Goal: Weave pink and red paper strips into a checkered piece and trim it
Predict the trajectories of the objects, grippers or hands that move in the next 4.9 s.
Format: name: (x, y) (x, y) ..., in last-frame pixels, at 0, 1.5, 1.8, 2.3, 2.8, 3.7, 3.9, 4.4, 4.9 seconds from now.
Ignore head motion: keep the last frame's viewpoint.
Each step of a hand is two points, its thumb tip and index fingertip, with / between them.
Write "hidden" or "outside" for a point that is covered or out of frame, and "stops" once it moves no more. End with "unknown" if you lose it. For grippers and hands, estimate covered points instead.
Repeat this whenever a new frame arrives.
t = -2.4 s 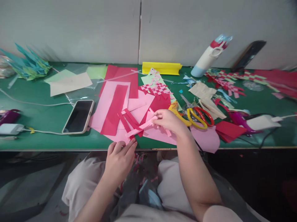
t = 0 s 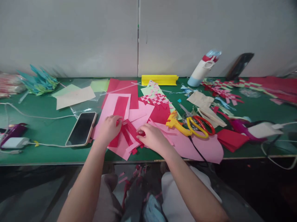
pink paper strip: (135, 146) (137, 144) (136, 143) (134, 143) (132, 141) (132, 138) stops
left hand: (121, 120)/(122, 119) (136, 161)/(139, 155) (136, 161)/(139, 156) (135, 162)/(139, 157) (129, 158)/(133, 155) (128, 152)/(128, 149) (128, 150)/(128, 147) (128, 146)/(129, 144) (130, 147)/(128, 146)
right hand: (140, 136)/(138, 134) (145, 136)/(144, 137) (145, 133)/(142, 136) (144, 131)/(139, 132) (144, 131)/(140, 132) (143, 129)/(139, 128) (143, 129)/(139, 129) (142, 130)/(139, 129) (141, 132)/(139, 130)

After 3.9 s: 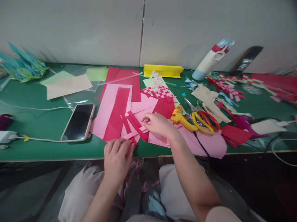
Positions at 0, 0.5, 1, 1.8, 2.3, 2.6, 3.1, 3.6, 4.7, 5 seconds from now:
pink paper strip: (135, 133) (135, 133) (135, 133) (135, 127) (138, 131) (137, 131) (137, 129) (135, 126) (135, 127) (135, 124)
left hand: (132, 145)/(132, 142) (132, 142)/(133, 139) (133, 142)/(132, 141) (132, 142)/(129, 139) stops
right hand: (146, 124)/(143, 123) (146, 125)/(142, 123) (145, 127)/(143, 124) (143, 121)/(141, 119) (153, 133)/(152, 129) (152, 130)/(152, 131) (151, 126)/(150, 130) (149, 122)/(148, 124) (148, 127)/(149, 129) (146, 123)/(147, 125)

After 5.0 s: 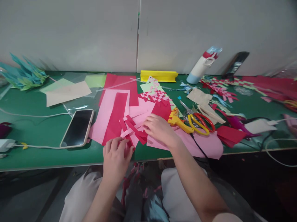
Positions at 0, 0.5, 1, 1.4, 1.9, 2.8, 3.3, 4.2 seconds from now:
pink paper strip: (133, 128) (132, 126) (130, 124) (129, 123) (128, 123) (130, 121) (129, 122) (126, 123)
left hand: (131, 146)/(128, 141) (131, 146)/(128, 140) (130, 145)/(128, 140) (121, 124)/(119, 120) (125, 125)/(119, 118) (124, 125)/(129, 114) (122, 122)/(124, 116) (120, 125)/(122, 115)
right hand: (144, 127)/(145, 128) (139, 128)/(139, 126) (139, 122)/(140, 122) (139, 117)/(133, 118) (134, 123)/(133, 122) (133, 119)/(137, 119) (133, 118)/(136, 117) (133, 124)/(129, 125)

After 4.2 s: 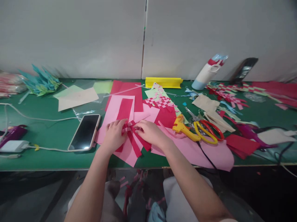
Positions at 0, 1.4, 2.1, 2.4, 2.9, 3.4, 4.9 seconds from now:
red paper strips joined in a weave: (135, 136) (139, 137) (144, 140) (145, 141) stops
pink paper strip: (131, 128) (139, 119) (135, 127) stops
left hand: (125, 131)/(127, 121) (130, 134)/(134, 115) (122, 135)/(127, 126) (130, 138)/(129, 134) (131, 138)/(130, 136) (132, 140)/(132, 139) (140, 133)/(138, 131)
right hand: (137, 130)/(134, 130) (140, 124)/(146, 126) (145, 129)/(150, 133) (152, 126)/(151, 122) (147, 131)/(141, 127) (151, 131)/(147, 131) (153, 134)/(148, 132)

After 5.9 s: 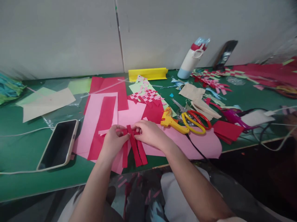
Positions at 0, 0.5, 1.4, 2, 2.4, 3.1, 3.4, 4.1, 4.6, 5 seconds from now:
pink paper strip: hidden hidden hidden (134, 128) (126, 132) (122, 139) (121, 140) stops
left hand: (131, 133)/(125, 129) (121, 134)/(120, 134) (121, 146)/(126, 141) (122, 147)/(129, 141) (120, 140)/(121, 138) (111, 133)/(113, 130) (115, 140)/(111, 137) (110, 147)/(109, 138) (119, 150)/(113, 138) (122, 147)/(113, 134)
right hand: (137, 135)/(132, 131) (135, 134)/(133, 134) (134, 132)/(132, 131) (134, 126)/(132, 129) (130, 134)/(133, 133) (130, 139)/(125, 136) stops

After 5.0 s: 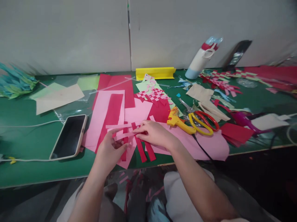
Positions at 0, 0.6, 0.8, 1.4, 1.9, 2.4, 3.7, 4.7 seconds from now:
pink paper strip: (126, 135) (124, 131) (124, 131) (122, 128) (121, 130) (128, 136) (127, 132) (132, 134)
left hand: (129, 143)/(120, 130) (120, 131)/(112, 124) (119, 130)/(113, 124) (108, 151)/(109, 152) (123, 158)/(119, 152) (134, 148)/(130, 147) (133, 144)/(132, 151) (131, 140)/(131, 134)
right hand: (138, 134)/(132, 131) (134, 139)/(125, 135) (134, 139)/(128, 136) (134, 139)/(126, 134) (135, 140)/(127, 132) (140, 132)/(138, 131) (138, 133)/(135, 124) (146, 130)/(147, 130)

